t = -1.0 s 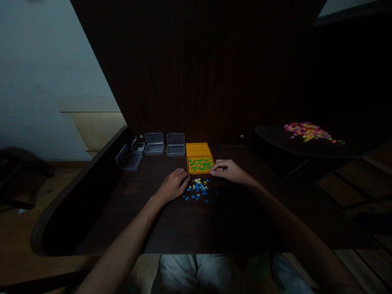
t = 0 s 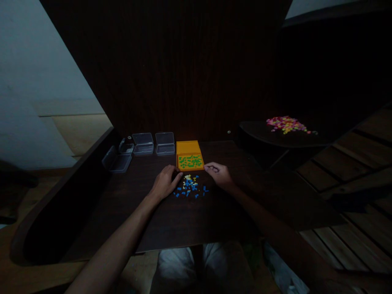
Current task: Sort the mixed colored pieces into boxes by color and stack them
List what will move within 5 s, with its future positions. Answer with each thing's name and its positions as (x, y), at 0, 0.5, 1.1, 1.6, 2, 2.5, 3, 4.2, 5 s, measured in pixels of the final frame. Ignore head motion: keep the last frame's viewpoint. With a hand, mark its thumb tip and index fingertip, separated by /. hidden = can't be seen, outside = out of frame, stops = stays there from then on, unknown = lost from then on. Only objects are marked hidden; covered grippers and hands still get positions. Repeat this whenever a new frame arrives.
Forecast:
orange hinged box with green pieces: (189, 156) (190, 157) (191, 155) (192, 150) (193, 146) stops
left hand: (181, 174)/(179, 174) (180, 170)/(180, 165) (181, 170)/(182, 170) (183, 166)/(184, 167) (185, 162)/(185, 162) (185, 160)/(184, 156) (167, 158)/(165, 152) (159, 162)/(161, 154) (166, 163)/(162, 158)
right hand: (205, 168)/(203, 169) (203, 152)/(202, 149) (200, 150)/(200, 147) (201, 147)/(199, 144) (201, 143)/(200, 141) (204, 143)/(204, 139) (210, 154)/(206, 152) (201, 177)/(194, 176) (198, 178)/(195, 179)

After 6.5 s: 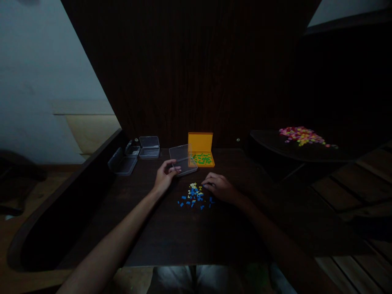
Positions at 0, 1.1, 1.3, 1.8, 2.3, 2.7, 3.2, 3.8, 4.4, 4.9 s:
left hand: (180, 170)/(176, 162) (181, 170)/(175, 158) (181, 170)/(176, 157) (181, 170)/(177, 158) (182, 170)/(177, 159) (182, 171)/(176, 159) (181, 171)/(176, 159) (181, 171)/(176, 159) (182, 172)/(177, 160) (187, 176)/(182, 162)
right hand: (205, 185)/(201, 186) (208, 190)/(206, 192) (209, 190)/(207, 191) (207, 195)/(203, 194) (208, 195)/(204, 197) (209, 193)/(206, 196) (206, 192)/(202, 191) (208, 194)/(207, 194) (210, 179)/(208, 182) (190, 171)/(188, 172)

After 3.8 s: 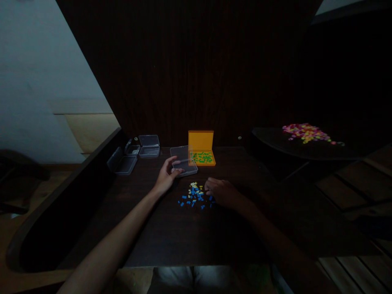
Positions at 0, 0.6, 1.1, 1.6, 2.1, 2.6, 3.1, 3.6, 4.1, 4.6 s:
right hand: (209, 193)/(207, 193) (210, 178)/(209, 182) (191, 170)/(188, 171) (202, 172)/(197, 173) (205, 193)/(202, 194) (204, 192)/(201, 191) (203, 188)/(199, 188) (204, 189)/(198, 189) (203, 192)/(200, 191) (205, 190)/(203, 191)

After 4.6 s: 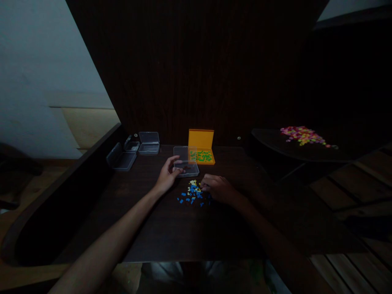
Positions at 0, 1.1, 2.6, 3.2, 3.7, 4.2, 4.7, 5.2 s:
right hand: (204, 188)/(202, 189) (197, 169)/(194, 170) (193, 184)/(189, 186) (191, 185)/(190, 187) (193, 166)/(191, 168) (195, 164)/(189, 166) (182, 191)/(175, 191) (184, 193)/(176, 191)

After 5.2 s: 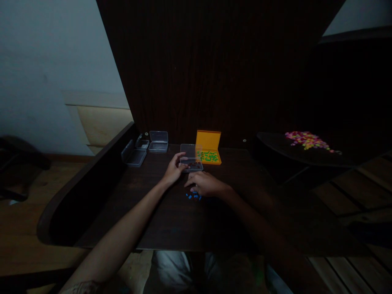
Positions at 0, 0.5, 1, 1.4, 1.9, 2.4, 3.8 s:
right hand: (192, 190)/(184, 188) (190, 189)/(185, 190) (190, 165)/(185, 166) (190, 165)/(183, 162) (195, 197)/(188, 193) (195, 205)/(187, 195) (193, 177)/(191, 178)

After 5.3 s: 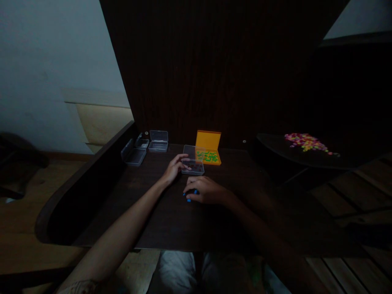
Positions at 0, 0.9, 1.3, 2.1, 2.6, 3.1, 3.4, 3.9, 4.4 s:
right hand: (188, 198)/(184, 196) (187, 198)/(187, 195) (186, 195)/(185, 194) (197, 168)/(194, 168) (191, 166)/(188, 166) (189, 169)/(184, 171) (188, 168)/(187, 168) stops

